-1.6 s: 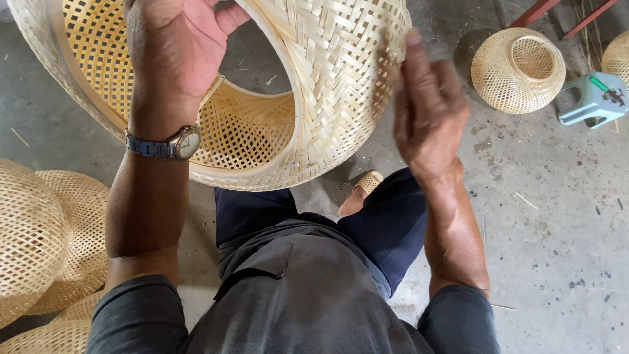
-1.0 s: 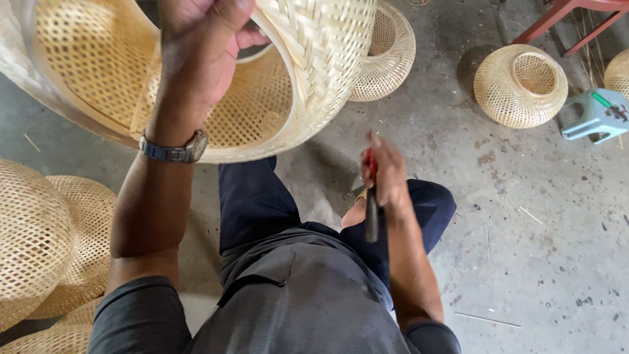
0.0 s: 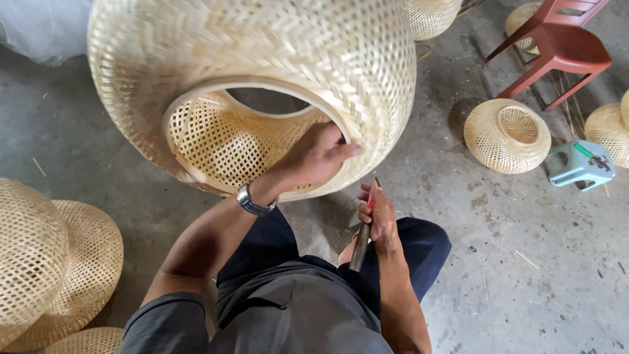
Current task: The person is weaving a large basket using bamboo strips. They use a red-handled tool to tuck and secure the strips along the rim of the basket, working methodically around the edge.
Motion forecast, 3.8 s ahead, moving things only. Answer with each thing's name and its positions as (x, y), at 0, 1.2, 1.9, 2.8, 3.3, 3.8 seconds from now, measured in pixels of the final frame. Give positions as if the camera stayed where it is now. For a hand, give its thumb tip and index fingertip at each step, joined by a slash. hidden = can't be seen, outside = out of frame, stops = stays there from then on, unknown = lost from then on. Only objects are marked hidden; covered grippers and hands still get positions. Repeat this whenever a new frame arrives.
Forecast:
large woven bamboo basket: (251, 84) (374, 91) (265, 106) (304, 118) (322, 129) (334, 131)
red-handled knife tool: (366, 226) hidden (462, 173) (435, 125) (455, 140) (481, 159)
left hand: (361, 147)/(361, 139) (288, 116)/(316, 112) (232, 135)/(251, 126) (237, 141)/(250, 129) (228, 121)/(240, 109) (228, 118)/(242, 121)
right hand: (374, 187)/(363, 188) (423, 183)/(400, 161) (478, 136)/(460, 132) (421, 88)/(430, 97) unknown

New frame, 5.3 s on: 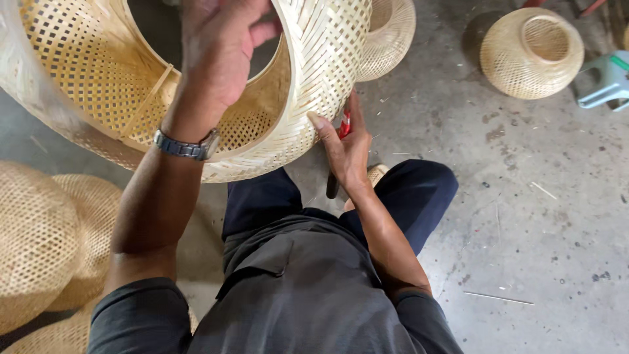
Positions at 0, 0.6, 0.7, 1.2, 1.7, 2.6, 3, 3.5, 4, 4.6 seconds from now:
large woven bamboo basket: (187, 64) (163, 81) (161, 85) (160, 88) (168, 85) (165, 87) (184, 83) (181, 71) (156, 33) (159, 48)
red-handled knife tool: (340, 148) (331, 166) (332, 171) (363, 141) (378, 119) (431, 24) (396, 95) (404, 125) (372, 149) (371, 132)
right hand: (315, 118)/(352, 85) (300, 162)/(329, 121) (302, 169)/(329, 129) (362, 148)/(366, 110) (324, 132)/(328, 61) (410, 45)/(418, 15) (384, 82)/(377, 30) (381, 107)/(383, 65) (363, 108)/(366, 92) (355, 90)/(372, 66)

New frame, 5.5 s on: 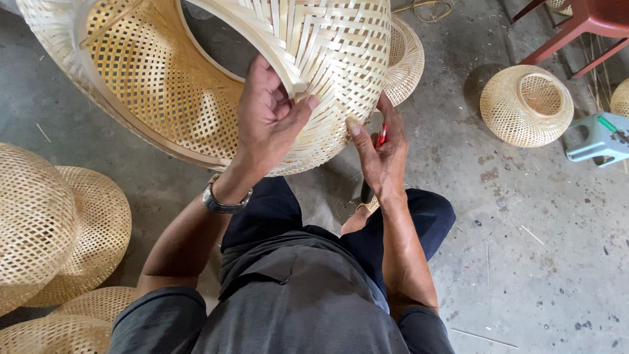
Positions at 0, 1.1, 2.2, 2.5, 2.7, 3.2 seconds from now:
large woven bamboo basket: (211, 59) (220, 82) (229, 76) (204, 67) (216, 66) (226, 68)
red-handled knife tool: (376, 157) (361, 180) (364, 183) (371, 193) (371, 193) (360, 198)
left hand: (309, 93)/(286, 49) (289, 129)/(250, 91) (252, 96)/(277, 94) (138, 87)/(158, 67) (172, 59)/(192, 58) (249, 28)/(271, 19)
right hand: (350, 124)/(382, 92) (328, 165)/(372, 126) (333, 169)/(377, 129) (346, 173)/(381, 133) (348, 171)/(384, 133) (344, 168)/(362, 147)

